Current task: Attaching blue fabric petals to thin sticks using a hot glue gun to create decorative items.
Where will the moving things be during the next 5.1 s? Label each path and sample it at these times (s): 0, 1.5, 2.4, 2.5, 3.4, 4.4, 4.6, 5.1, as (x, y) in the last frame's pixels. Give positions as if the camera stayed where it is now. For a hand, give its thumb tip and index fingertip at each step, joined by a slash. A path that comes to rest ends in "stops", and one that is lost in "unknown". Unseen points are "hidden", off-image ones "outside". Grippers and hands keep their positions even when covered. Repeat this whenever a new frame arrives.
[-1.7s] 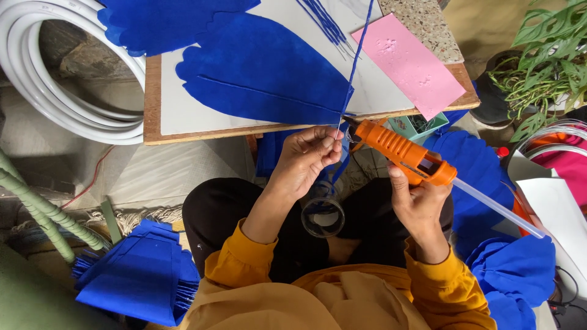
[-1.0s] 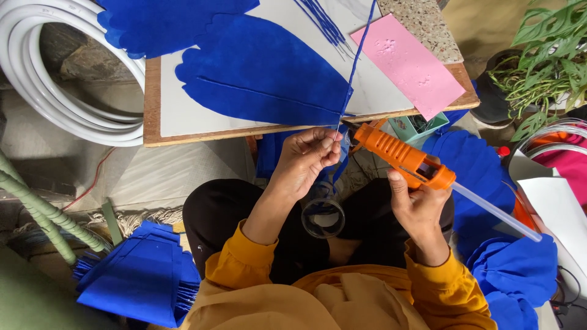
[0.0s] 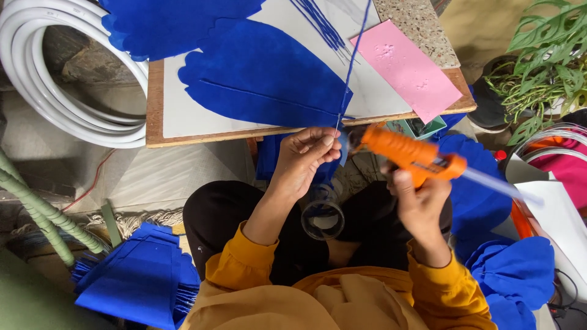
orange hot glue gun: (413, 156) (433, 57) stops
thin blue-wrapped wire stick: (353, 62) (345, 66) (377, 69) (382, 69) (384, 68) (385, 60) (388, 59) (378, 61)
narrow blue fabric strip: (344, 154) hidden (368, 169) (379, 164) (382, 180) (383, 182) (382, 184) (371, 178)
left hand: (331, 140)/(335, 132) (337, 150)/(339, 144) (342, 155)/(342, 145) (343, 156)/(339, 136) (343, 155)/(344, 130) (344, 151)/(349, 128) (342, 145)/(350, 124) (341, 144)/(342, 124)
right hand: (399, 167)/(399, 162) (360, 139)/(340, 138) (371, 126)/(363, 119) (368, 126)/(365, 113) (363, 137)/(373, 107) (363, 135)/(358, 129) (363, 133)/(358, 125) (359, 130)/(355, 130)

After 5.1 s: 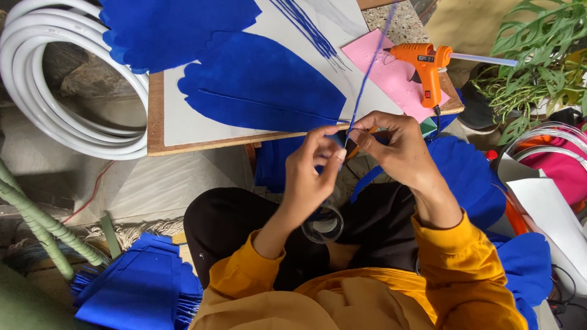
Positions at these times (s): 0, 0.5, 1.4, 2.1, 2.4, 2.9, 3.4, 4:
thin blue-wrapped wire stick: (371, 67) (320, 89) (326, 94) (330, 94) (329, 88) (325, 77) (326, 86) (334, 90)
narrow blue fabric strip: (367, 180) (364, 202) (361, 204) (354, 203) (363, 205) (357, 196) (359, 200) (360, 206)
left hand: (337, 148)/(338, 128) (328, 147)/(330, 143) (329, 147)/(331, 144) (332, 148)/(334, 144) (331, 149)/(332, 144) (332, 147)/(332, 143) (333, 150)/(333, 144) (334, 153)/(335, 148)
right hand: (354, 133)/(351, 134) (336, 168)/(332, 170) (333, 166)/(328, 168) (334, 170)/(330, 172) (336, 167)/(332, 168) (335, 162)/(333, 164) (337, 167)/(334, 167) (341, 167)/(335, 171)

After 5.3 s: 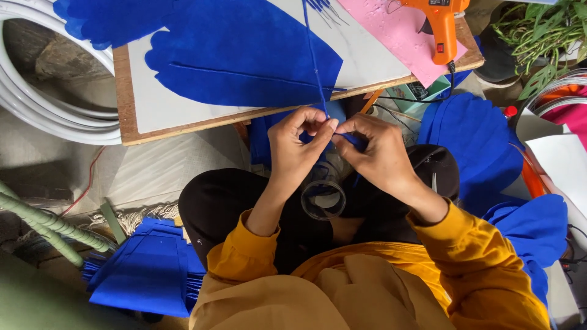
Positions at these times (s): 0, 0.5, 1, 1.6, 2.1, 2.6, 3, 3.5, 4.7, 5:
thin blue-wrapped wire stick: (314, 60) (315, 61) (326, 62) (321, 60) (323, 64) (330, 64) (330, 64) (338, 62) stops
narrow blue fabric strip: (353, 142) (368, 187) (370, 190) (366, 189) (361, 190) (360, 182) (360, 188) (358, 183) (360, 186) (378, 197)
left hand: (337, 121)/(327, 121) (335, 128)/(334, 128) (336, 131)/(333, 132) (335, 130)/(330, 129) (335, 131)/(337, 129) (336, 133)/(337, 128) (340, 127)/(336, 123) (341, 131)/(344, 126) (341, 126)/(346, 127) (344, 133)/(346, 132)
right hand: (338, 138)/(336, 134) (344, 139)/(338, 140) (346, 142)/(340, 143) (338, 146)/(339, 139) (341, 140)/(339, 141) (345, 139)/(345, 138) (344, 142)/(343, 136) (339, 140)/(341, 138) (346, 140)/(346, 138) (350, 143)/(346, 140)

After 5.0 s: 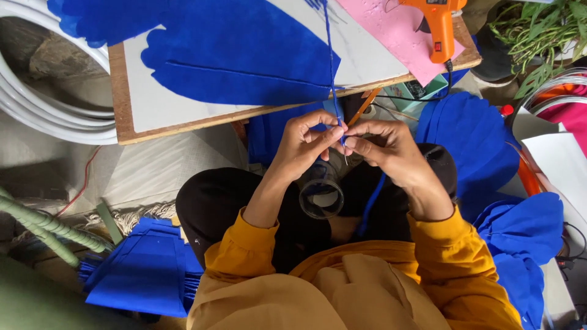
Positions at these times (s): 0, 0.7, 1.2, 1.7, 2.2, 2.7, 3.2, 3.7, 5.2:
thin blue-wrapped wire stick: (331, 60) (331, 57) (340, 60) (334, 58) (341, 59) (333, 60) (333, 61) (313, 55) (348, 78)
narrow blue fabric strip: (375, 193) (359, 184) (386, 193) (382, 195) (362, 188) (390, 187) (389, 190) (339, 123) (371, 144)
black-handled scissors: (431, 185) (431, 185) (431, 185) (431, 185) (431, 185) (431, 185) (431, 185) (431, 185) (405, 201)
left hand: (341, 130)/(343, 128) (343, 125)/(342, 121) (345, 134)/(345, 130) (344, 133)/(344, 129) (345, 127)/(347, 120) (341, 129)/(341, 124) (338, 126)/(337, 119) (330, 119)/(326, 116) (358, 136)/(356, 130)
right hand: (347, 139)/(343, 136) (344, 137)/(346, 134) (351, 141)/(350, 141) (346, 140)/(344, 135) (347, 138)/(350, 136) (356, 133)/(352, 138) (355, 127)/(350, 132) (457, 92)/(471, 77) (378, 232)/(374, 203)

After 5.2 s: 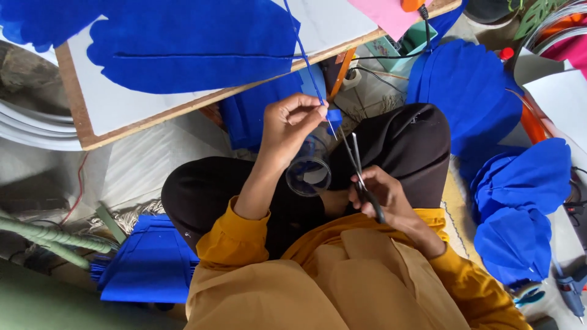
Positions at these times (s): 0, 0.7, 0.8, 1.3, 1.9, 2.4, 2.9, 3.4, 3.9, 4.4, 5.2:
thin blue-wrapped wire stick: (302, 50) (339, 55) (343, 56) (339, 56) (349, 47) (371, 62) (355, 51) (348, 43) (359, 53) (355, 46) (281, 35)
narrow blue fabric strip: (334, 119) (374, 138) (370, 141) (355, 180) stops
black-handled scissors: (360, 179) (368, 166) (370, 166) (428, 148) (416, 189) stops
left hand: (323, 112)/(321, 105) (357, 131)/(355, 126) (358, 133)/(356, 128) (358, 128)/(357, 122) (360, 130)/(359, 124) (369, 137)/(370, 133) (365, 133)/(366, 129) (371, 130)/(370, 126) (363, 130)/(366, 129) (364, 127)/(363, 122) (334, 107)/(337, 101)
right hand: (358, 211)/(354, 180) (358, 193)/(364, 166) (360, 195)/(366, 168) (408, 163)/(431, 145) (373, 150)/(373, 139) (375, 139)/(372, 144) (380, 135)/(374, 140) (375, 135)/(375, 133) (368, 143)/(368, 145) (369, 137)/(370, 138) (366, 103)/(369, 93)

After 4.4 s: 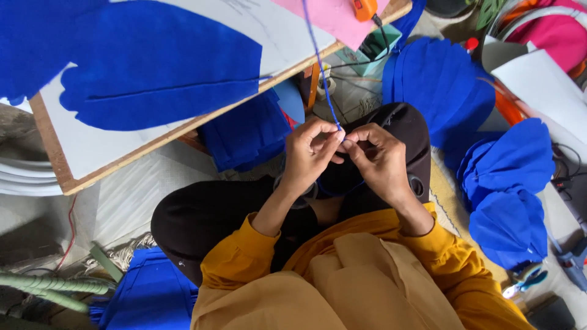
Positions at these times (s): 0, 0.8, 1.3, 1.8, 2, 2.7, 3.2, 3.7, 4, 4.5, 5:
orange hot glue gun: (364, 8) (364, 8) outside (354, 88) (329, 119) (337, 124) (338, 125) (339, 124) (340, 124) (337, 127) (351, 111)
thin blue-wrapped wire stick: (318, 57) (243, 58) (99, 64) (137, 77) (141, 79) (146, 75) (143, 78) (144, 80) (142, 79) (144, 78) (149, 76)
left hand: (339, 134)/(338, 129) (305, 120)/(307, 113) (242, 108)/(237, 103) (225, 115)/(218, 104) (228, 115)/(223, 104) (231, 115)/(228, 101) (230, 115)/(226, 100) (229, 116)/(225, 100) (231, 115)/(227, 100) (236, 115)/(232, 100) (237, 114)/(234, 100)
right hand: (346, 142)/(347, 143) (335, 111)/(337, 102) outside (356, 106)/(352, 99) (325, 135)/(330, 135) (336, 140)/(346, 133) (339, 140)/(347, 129) (337, 141)/(344, 127) (341, 141)/(348, 128) (337, 142)/(346, 135) (347, 122)/(343, 128)

